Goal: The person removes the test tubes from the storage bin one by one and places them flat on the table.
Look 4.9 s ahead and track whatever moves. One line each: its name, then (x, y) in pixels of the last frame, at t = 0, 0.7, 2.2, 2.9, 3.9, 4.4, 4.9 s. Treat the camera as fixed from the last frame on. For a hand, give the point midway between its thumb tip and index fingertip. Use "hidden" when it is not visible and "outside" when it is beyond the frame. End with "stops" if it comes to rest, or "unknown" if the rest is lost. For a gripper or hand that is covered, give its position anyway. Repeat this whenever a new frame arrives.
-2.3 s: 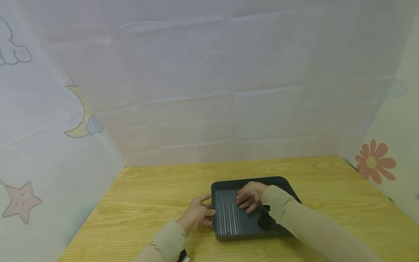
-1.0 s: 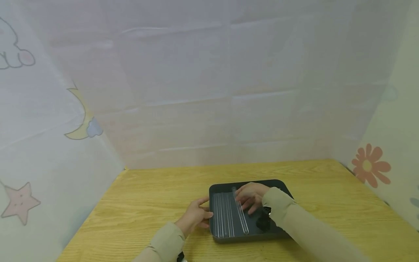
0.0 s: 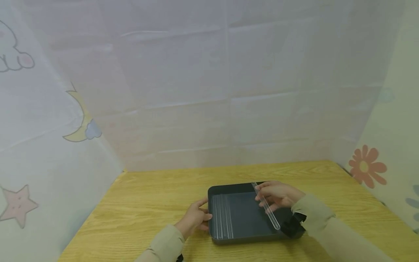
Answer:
clear glass test tube: (266, 207) (283, 205) (306, 204) (313, 206) (309, 207) stops
right hand: (262, 193) (277, 190) (299, 190) (308, 193) (305, 196) (308, 197) unknown

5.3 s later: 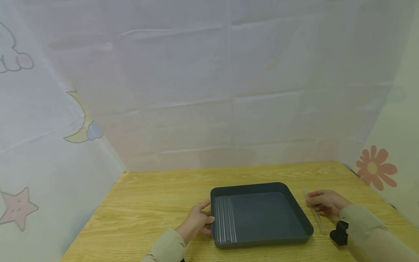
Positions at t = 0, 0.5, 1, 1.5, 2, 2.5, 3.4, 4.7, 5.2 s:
right hand: (313, 199) (314, 200) (316, 198) (317, 192) (302, 185) (279, 187) (258, 192) (243, 203) (240, 203)

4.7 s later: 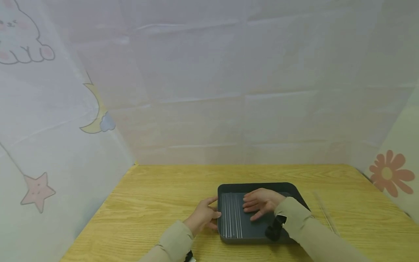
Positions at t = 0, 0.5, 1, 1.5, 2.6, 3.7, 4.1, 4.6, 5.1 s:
clear glass test tube: (238, 215) (238, 215) (238, 215) (238, 215) (263, 211) (283, 210) (292, 210) (297, 210) (297, 208)
right hand: (249, 201) (246, 201) (241, 202) (240, 203) (260, 194) (278, 192) (286, 192) (292, 191) (294, 191)

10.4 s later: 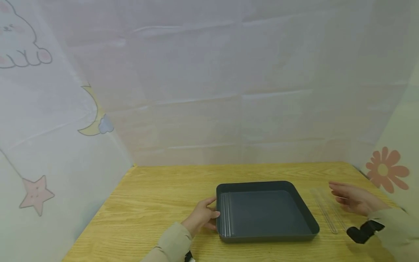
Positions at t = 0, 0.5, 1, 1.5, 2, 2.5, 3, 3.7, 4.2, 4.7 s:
right hand: (338, 185) (329, 182) (314, 181) (300, 181) (292, 183) (286, 181) (278, 182) (261, 186) (251, 193) (243, 198)

